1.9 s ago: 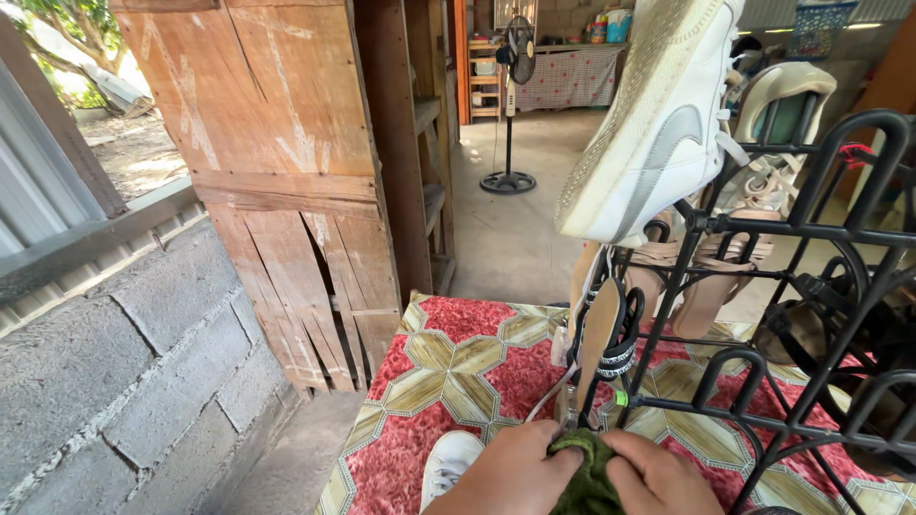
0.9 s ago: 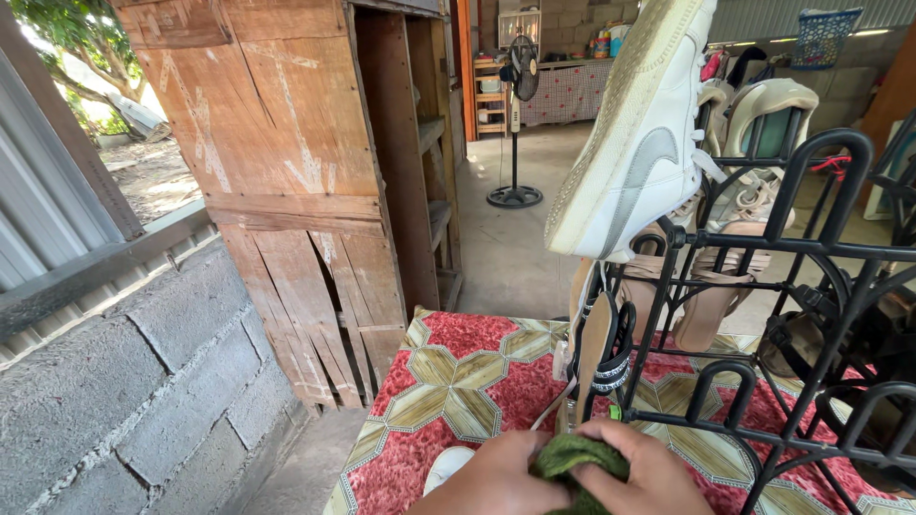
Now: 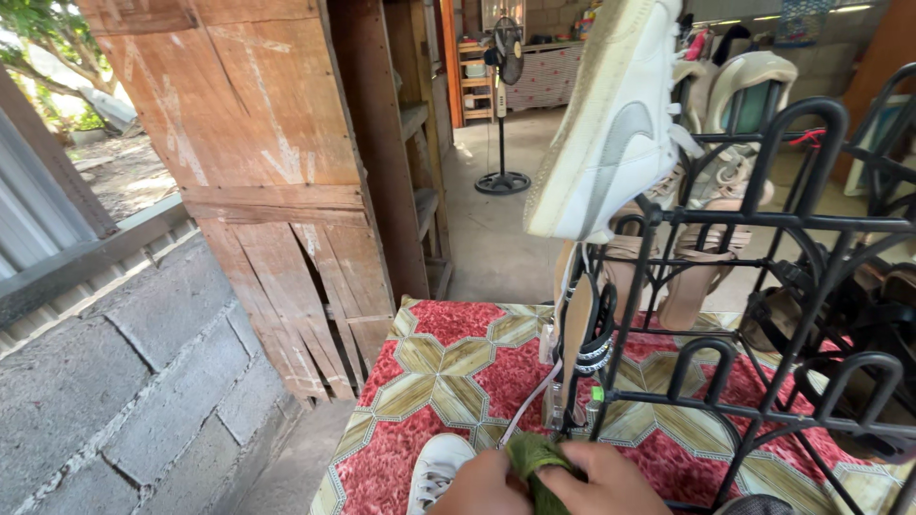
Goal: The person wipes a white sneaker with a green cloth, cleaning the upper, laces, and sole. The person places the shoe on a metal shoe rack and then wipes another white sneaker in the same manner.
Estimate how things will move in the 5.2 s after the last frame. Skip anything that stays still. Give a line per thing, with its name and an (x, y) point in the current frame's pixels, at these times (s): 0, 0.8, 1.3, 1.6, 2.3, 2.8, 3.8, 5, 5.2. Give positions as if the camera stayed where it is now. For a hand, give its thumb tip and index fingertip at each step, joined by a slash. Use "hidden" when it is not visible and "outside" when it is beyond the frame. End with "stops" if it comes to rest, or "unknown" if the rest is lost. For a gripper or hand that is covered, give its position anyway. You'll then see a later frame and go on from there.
white Nike sneaker: (439, 479) (439, 479) outside outside outside outside (434, 466) (509, 506) outside
green cloth: (541, 472) (552, 488) outside outside outside outside outside (590, 444) (600, 441)
left hand: (530, 501)/(522, 483) outside/(444, 510) (475, 476)/(481, 480) (441, 502)/(447, 509) outside outside (453, 414)/(484, 413) (512, 434)/(549, 439) (519, 443)/(553, 456)
right hand: (546, 472)/(540, 474) (565, 462)/(555, 465) (506, 488)/(502, 511) (478, 497)/outside outside/(424, 514) outside (491, 503)/(497, 477) (569, 435)/(569, 460) (573, 435)/(577, 468)

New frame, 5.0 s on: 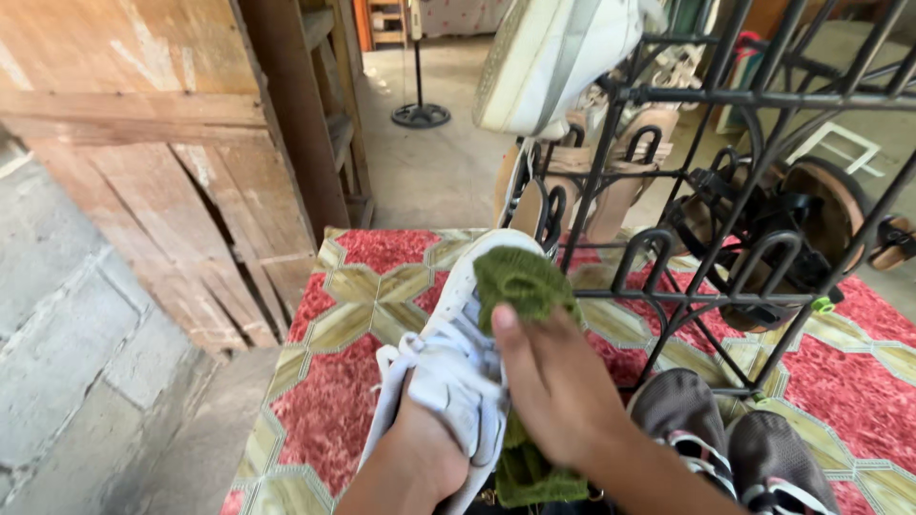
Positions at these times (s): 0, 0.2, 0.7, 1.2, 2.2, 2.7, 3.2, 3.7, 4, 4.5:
white Nike sneaker: (451, 365) (450, 378) (427, 355) (448, 366) (440, 357) (444, 352) (448, 340) (425, 331) (424, 338) (423, 344)
green cloth: (527, 322) (536, 321) (532, 345) (559, 327) (549, 310) (557, 300) (556, 301) (555, 349) (551, 344) (541, 322)
left hand: (449, 335)/(486, 335) (456, 342)/(490, 349) (427, 336)/(461, 328) (497, 348)/(521, 349) (494, 340)/(508, 339) (509, 345)/(516, 341) (518, 339)/(515, 331) (507, 344)/(505, 327) (514, 350)/(508, 330) (525, 368)/(513, 350)
right hand: (508, 311)/(507, 344) (510, 315)/(514, 352) (530, 344)/(539, 356) (522, 322)/(519, 307) (539, 281)/(541, 289) (546, 266)/(546, 271) (544, 251)/(538, 255) (564, 275)/(563, 282) (545, 307)/(548, 315) (518, 326)/(530, 333)

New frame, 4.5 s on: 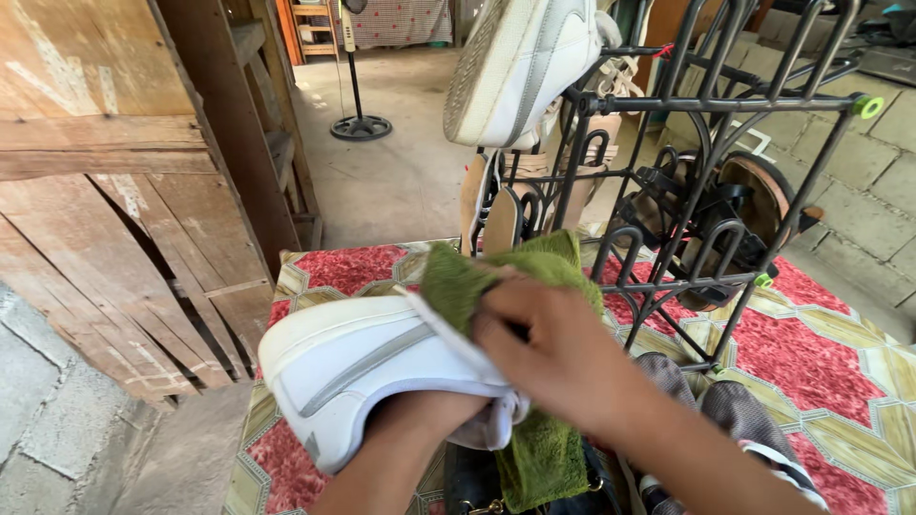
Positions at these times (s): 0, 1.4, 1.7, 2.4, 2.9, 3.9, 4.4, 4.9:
white Nike sneaker: (401, 355) (406, 357) (411, 354) (432, 351) (425, 360) (446, 351) (488, 389) (484, 393)
green cloth: (527, 315) (526, 311) (533, 396) (513, 346) (506, 331) (561, 287) (544, 273) (539, 285)
left hand: (506, 364)/(490, 349) (518, 340)/(497, 302) (521, 335)/(502, 311) (517, 304)/(512, 289) (518, 311)/(506, 296) (528, 331)/(515, 306) (537, 368)/(523, 341) (526, 377)/(516, 351)
right hand: (506, 322)/(516, 327) (490, 305)/(470, 284) (507, 286)/(501, 265) (497, 287)/(467, 269) (475, 311)/(463, 294) (632, 183)/(582, 195) (515, 268)/(516, 232) (533, 276)/(525, 255)

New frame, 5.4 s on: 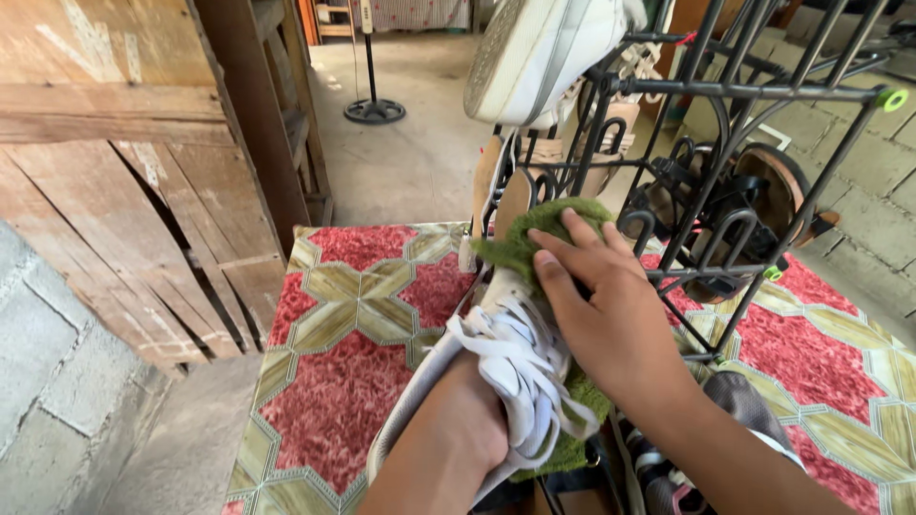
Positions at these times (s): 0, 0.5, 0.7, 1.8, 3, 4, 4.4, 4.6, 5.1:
white Nike sneaker: (484, 372) (470, 385) (479, 389) (473, 331) (451, 303) (518, 322) (489, 300) (504, 301) (495, 300)
green cloth: (547, 279) (514, 292) (526, 295) (539, 281) (510, 277) (578, 315) (551, 286) (558, 280) (545, 278)
left hand: (542, 349)/(534, 326) (502, 345)/(502, 328) (525, 362)/(526, 345) (496, 289)/(500, 281) (464, 227)/(480, 219) (544, 277)/(563, 262) (491, 229)/(515, 237) (497, 234)/(520, 244) (479, 223)/(511, 241)
right hand: (546, 268)/(543, 238) (509, 286)/(514, 237) (509, 275)/(525, 222) (541, 268)/(540, 219) (514, 307)/(515, 249) (551, 312)/(559, 262) (553, 300)/(533, 281) (560, 272)/(533, 275) (549, 290)/(529, 276)

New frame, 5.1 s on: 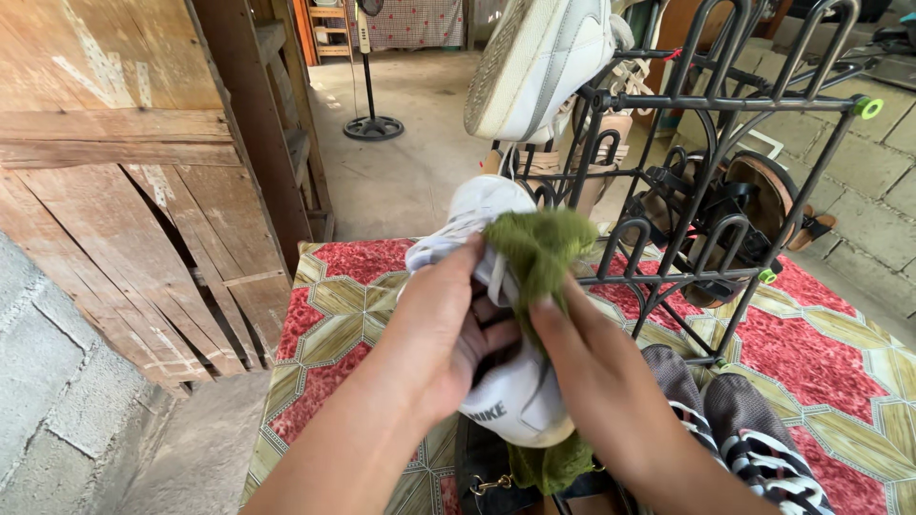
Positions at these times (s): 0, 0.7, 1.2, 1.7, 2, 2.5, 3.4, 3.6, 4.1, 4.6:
white Nike sneaker: (494, 308) (514, 324) (504, 319) (474, 323) (486, 332) (475, 332) (496, 327) (476, 335) (469, 329) (487, 308)
green cloth: (541, 286) (556, 413) (556, 378) (526, 329) (532, 337) (528, 347) (553, 383) (543, 362) (542, 369) (545, 352)
left hand: (478, 235)/(508, 251) (552, 278)/(534, 306) (485, 232)/(499, 250) (458, 185)/(481, 234) (465, 198)/(485, 250) (461, 204)/(485, 248) (486, 251)/(492, 288) (473, 252)/(483, 289) (467, 257)/(478, 284) (444, 222)/(470, 248)
right hand: (545, 296)/(526, 284) (570, 295)/(535, 308) (549, 288)/(526, 302) (512, 290)/(506, 306) (525, 296)/(522, 318) (501, 284)/(519, 310) (540, 283)/(529, 293) (537, 313)/(510, 282) (538, 295)/(516, 284) (556, 231)/(546, 250)

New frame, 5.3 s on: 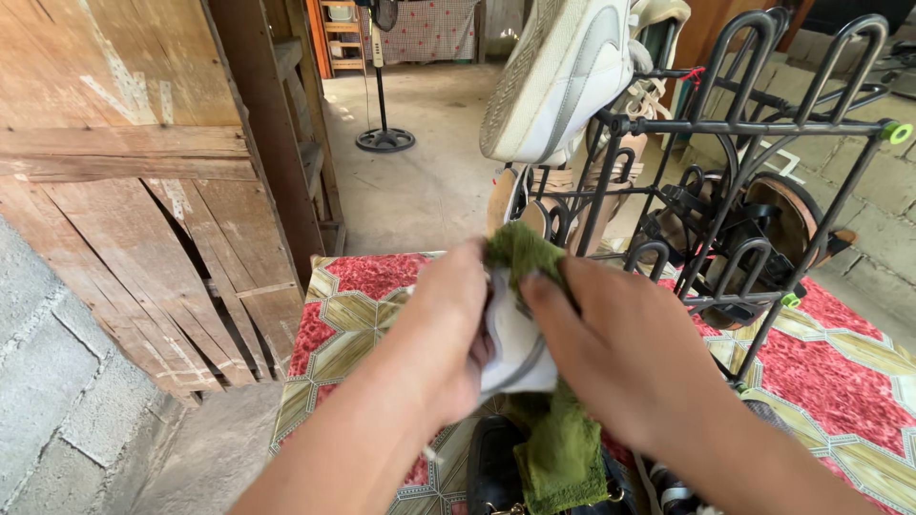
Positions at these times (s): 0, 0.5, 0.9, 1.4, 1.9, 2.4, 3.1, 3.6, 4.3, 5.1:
white Nike sneaker: (512, 343) (516, 340) (514, 350) (537, 389) (538, 492) (543, 474) (537, 479) (538, 476) (526, 458) (502, 326)
green cloth: (551, 365) (568, 369) (602, 365) (585, 318) (551, 298) (550, 323) (543, 328) (542, 320) (543, 315) (600, 357)
left hand: (482, 248)/(514, 263) (490, 242)/(517, 247) (547, 239)/(547, 270) (504, 271)/(525, 279) (507, 288)/(552, 290) (504, 288)/(537, 283) (504, 296)/(541, 289) (504, 291)/(540, 282) (503, 271)/(543, 277) (589, 318)/(538, 314)
right hand: (544, 295)/(569, 318) (575, 286)/(573, 298) (642, 231)/(598, 270) (606, 286)/(596, 308) (530, 311)/(539, 287) (554, 306)/(555, 300) (542, 308)/(557, 308) (555, 308)/(564, 321) (561, 291)/(568, 308) (641, 229)/(597, 243)

